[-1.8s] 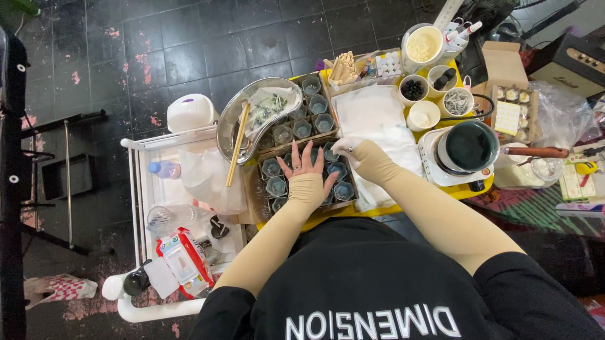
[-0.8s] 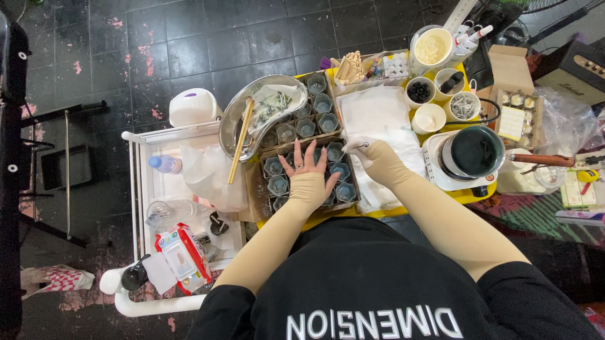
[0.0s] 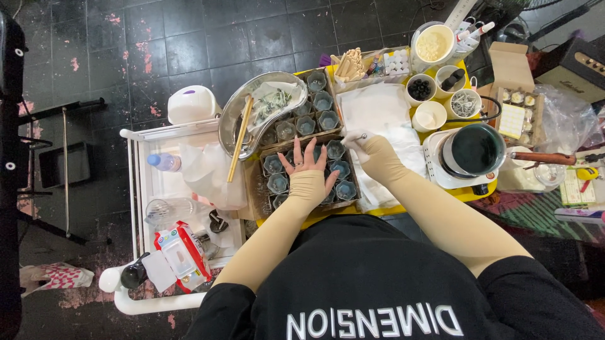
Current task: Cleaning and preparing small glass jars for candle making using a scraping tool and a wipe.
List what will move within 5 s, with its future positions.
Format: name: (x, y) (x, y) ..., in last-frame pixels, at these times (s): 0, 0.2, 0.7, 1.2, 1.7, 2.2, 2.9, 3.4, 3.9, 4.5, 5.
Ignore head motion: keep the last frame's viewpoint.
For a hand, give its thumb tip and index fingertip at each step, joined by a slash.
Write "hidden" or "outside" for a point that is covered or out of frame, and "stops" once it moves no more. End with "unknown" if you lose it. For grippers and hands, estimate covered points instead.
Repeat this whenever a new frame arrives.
long thin metal scraping tool: (354, 141) (356, 138) (357, 137) (357, 142) (355, 143) (353, 139) (419, 122) (491, 197) (472, 214) (472, 221) (477, 227)
left hand: (338, 175)/(324, 150) (338, 174)/(324, 149) (337, 175)/(324, 149) (337, 176)/(324, 150) (336, 176)/(324, 150) (336, 176)/(323, 150) (334, 175)/(323, 151) (375, 167)/(370, 141) (436, 188)/(452, 130) (435, 186)/(462, 130) (436, 187)/(461, 131)
right hand: (347, 144)/(345, 142) (352, 142)/(348, 142) (353, 140)/(350, 141) (352, 143)/(348, 143) (350, 148)/(346, 148) (348, 144)/(345, 146) (421, 116)/(417, 116) (492, 208)/(490, 204) (468, 224)/(465, 213) (471, 239)/(464, 222) (479, 247)/(471, 232)

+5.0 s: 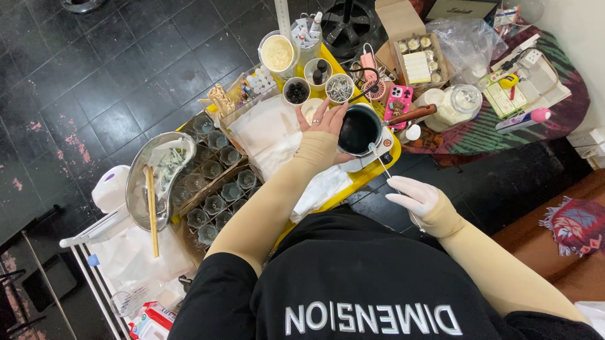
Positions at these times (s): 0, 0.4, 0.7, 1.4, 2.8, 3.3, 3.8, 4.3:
long thin metal scraping tool: (396, 187) (435, 158) (418, 148) (436, 149) (265, 183) (259, 193) (256, 194) (266, 182)
left hand: (352, 163)/(345, 105) (350, 162)/(345, 104) (351, 162)/(346, 104) (351, 163)/(346, 105) (258, 202)/(241, 188) stops
right hand: (407, 204)/(390, 195) (430, 161)/(427, 154) (431, 148)/(426, 140) (446, 147)/(441, 140) (262, 187)/(255, 186) (261, 193)/(252, 195) (256, 196)/(249, 196) (263, 187)/(258, 189)

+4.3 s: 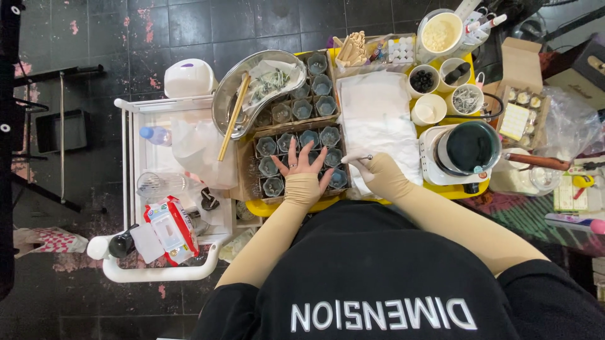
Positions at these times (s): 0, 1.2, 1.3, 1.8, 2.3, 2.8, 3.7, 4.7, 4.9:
long thin metal scraping tool: (355, 160) (360, 152) (361, 150) (350, 159) (359, 156) (450, 165) (510, 199) (522, 199) (519, 200)
left hand: (332, 171)/(325, 150) (332, 171)/(325, 151) (332, 171)/(325, 150) (332, 172)/(324, 150) (331, 173)/(324, 150) (333, 172)/(323, 153) (447, 178)/(455, 124) (446, 179)/(453, 128) (446, 180)/(453, 129)
right hand: (350, 163)/(345, 162) (354, 156)/(348, 154) (356, 153)/(350, 151) (352, 162)/(345, 158) (354, 159)/(346, 159) (457, 165)/(458, 160) (520, 204)/(526, 202) (548, 211)/(554, 208) (532, 201)/(533, 197)

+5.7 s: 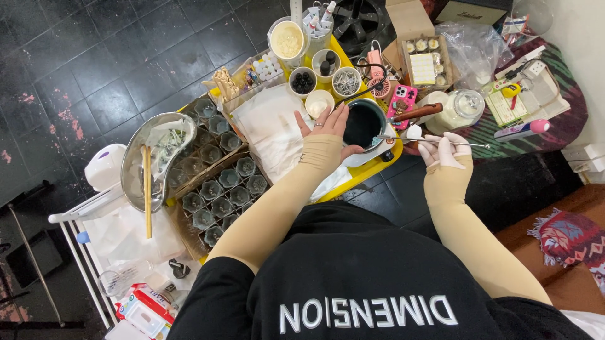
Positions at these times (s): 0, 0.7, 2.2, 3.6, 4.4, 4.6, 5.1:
long thin metal scraping tool: (437, 142) (411, 155) (226, 165) (230, 166) (230, 169) (230, 160) (230, 156)
left hand: (362, 153)/(344, 107) (325, 151)/(311, 122) (237, 187)/(213, 177) stops
right hand: (447, 139)/(447, 134) (414, 152)/(417, 147) (224, 170)/(219, 170) (228, 171)/(224, 171) (229, 172)/(223, 174) (228, 166)/(224, 168) (227, 164)/(226, 165)

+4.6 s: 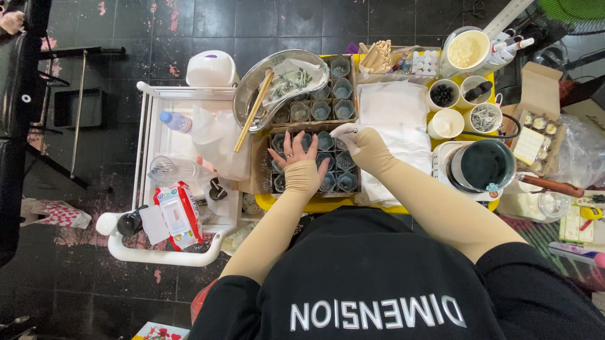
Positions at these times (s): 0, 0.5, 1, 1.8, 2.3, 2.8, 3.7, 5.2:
long thin metal scraping tool: (343, 134) (346, 131) (350, 130) (364, 184) (366, 178) (373, 169) (376, 173) (335, 185)
left hand: (327, 162)/(315, 137) (328, 162)/(316, 138) (329, 161)/(315, 138) (342, 191)/(335, 164) (342, 192)/(329, 159) (344, 191)/(328, 158) (344, 191)/(328, 157) (330, 194)/(309, 158)
right hand: (338, 138)/(333, 138) (340, 136)/(337, 136) (345, 135)/(341, 136) (365, 184)/(358, 181) (362, 182)/(358, 182) (369, 174)/(366, 173) (369, 179)/(365, 178) (344, 185)/(332, 184)

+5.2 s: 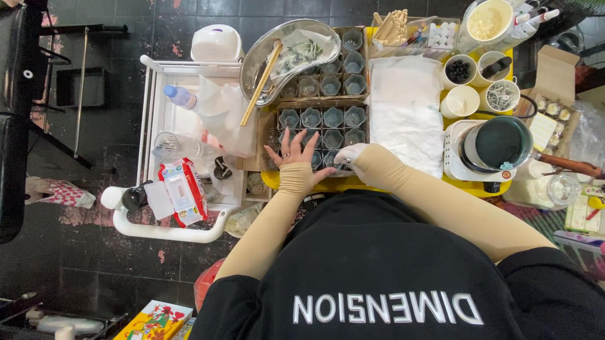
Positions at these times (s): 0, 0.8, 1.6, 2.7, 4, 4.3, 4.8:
long thin metal scraping tool: (341, 162) (364, 129) (320, 145) (323, 150) (301, 120) (306, 117) (300, 130)
left hand: (335, 173)/(316, 136) (321, 173)/(288, 130) (318, 172)/(282, 130) (320, 176)/(280, 130) (321, 173)/(276, 134) stops
right hand: (350, 163)/(338, 162) (357, 134)/(353, 133) (322, 153)/(315, 151) (322, 153)/(318, 153) (300, 127)/(297, 124) (303, 123)/(299, 121) (298, 133)/(295, 132)

